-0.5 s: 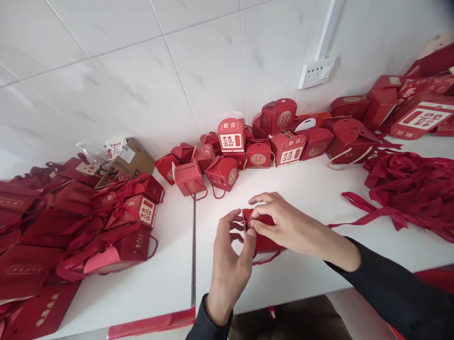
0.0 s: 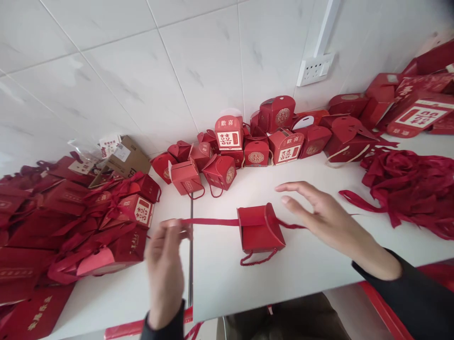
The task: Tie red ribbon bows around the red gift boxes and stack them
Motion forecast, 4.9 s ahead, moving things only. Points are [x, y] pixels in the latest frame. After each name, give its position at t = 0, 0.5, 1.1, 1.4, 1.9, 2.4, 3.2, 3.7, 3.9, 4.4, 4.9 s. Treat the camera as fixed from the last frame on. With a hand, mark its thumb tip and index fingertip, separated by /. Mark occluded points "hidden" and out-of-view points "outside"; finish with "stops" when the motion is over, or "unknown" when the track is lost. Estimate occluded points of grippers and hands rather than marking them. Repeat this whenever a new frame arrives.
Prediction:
red satin ribbon: [231, 223] [261, 224] [265, 197] [255, 205] [253, 212] [259, 213] [265, 225] [265, 227] [265, 227] [256, 219] [259, 215]
left hand: [179, 219]/[183, 227] [226, 240]/[234, 239] [269, 214]/[274, 225] [257, 200]/[267, 228] [252, 211]/[265, 204] [246, 219]/[250, 219] [243, 207]/[232, 204] [238, 220]/[242, 219] [237, 216]/[243, 214] [258, 219]/[255, 204] [261, 214]/[266, 226]
right hand: [281, 196]/[276, 193] [294, 241]/[299, 265] [267, 199]/[268, 207] [267, 202]/[259, 198] [259, 208]/[252, 214] [275, 207]/[279, 210] [288, 220]/[291, 227] [279, 211]/[283, 219] [279, 213]/[276, 213] [262, 211]/[259, 218] [270, 222]/[260, 229]

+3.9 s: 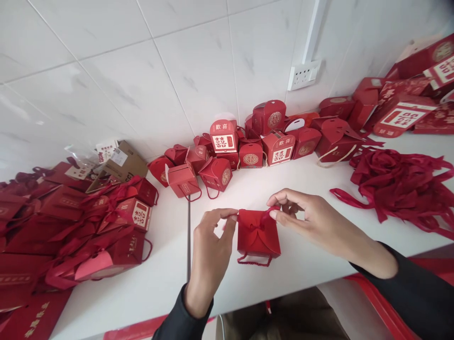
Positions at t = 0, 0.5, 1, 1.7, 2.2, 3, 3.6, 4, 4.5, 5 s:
red satin ribbon: [258, 225] [250, 218] [252, 213] [256, 215] [260, 220] [262, 228] [261, 228] [263, 234] [263, 224] [259, 235]
left hand: [232, 216]/[238, 213] [252, 217]/[249, 204] [255, 213]/[259, 224] [257, 208]/[265, 224] [258, 222]/[259, 215] [247, 233]/[259, 231] [248, 230]/[252, 240] [248, 262]/[252, 271] [261, 229]/[259, 220] [248, 213]/[250, 216]
right hand: [271, 211]/[269, 211] [255, 210]/[252, 216] [262, 220]/[253, 227] [264, 210]/[255, 199] [265, 216]/[251, 200] [259, 217]/[262, 225] [264, 217]/[268, 226] [273, 211]/[275, 219] [278, 202]/[278, 208] [269, 260]/[268, 271]

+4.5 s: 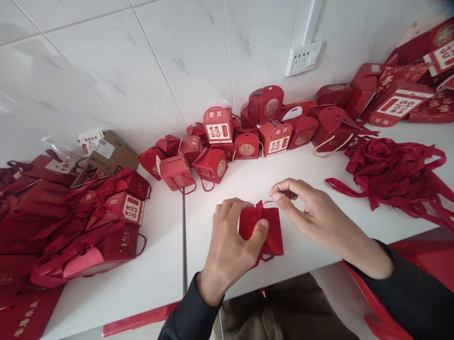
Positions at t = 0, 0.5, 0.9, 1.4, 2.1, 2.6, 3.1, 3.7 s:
red satin ribbon: [259, 215] [255, 226] [255, 223] [252, 220] [255, 224] [259, 227] [256, 225] [257, 223]
left hand: [257, 220]/[255, 212] [243, 205]/[246, 208] [237, 240]/[237, 245] [238, 213]/[235, 207] [225, 201]/[238, 202] [240, 211]/[242, 206] [236, 212]/[238, 220] [241, 227]/[236, 214]
right hand: [274, 193]/[274, 199] [264, 251]/[263, 262] [266, 202]/[248, 197] [265, 254]/[253, 247] [284, 246]/[277, 250] [271, 240]/[267, 233] [281, 224]/[281, 232] [287, 229]/[294, 241]

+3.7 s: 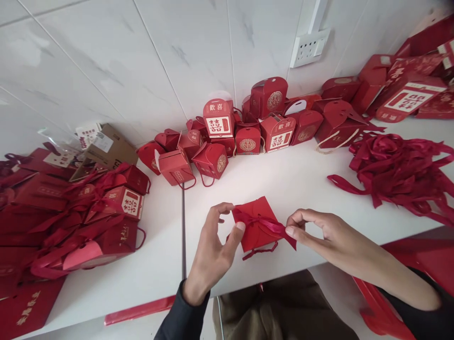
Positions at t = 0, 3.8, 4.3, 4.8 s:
right hand: [287, 227]/[294, 239] [343, 168]/[337, 168] [350, 154]/[361, 149] [357, 150]/[358, 147]

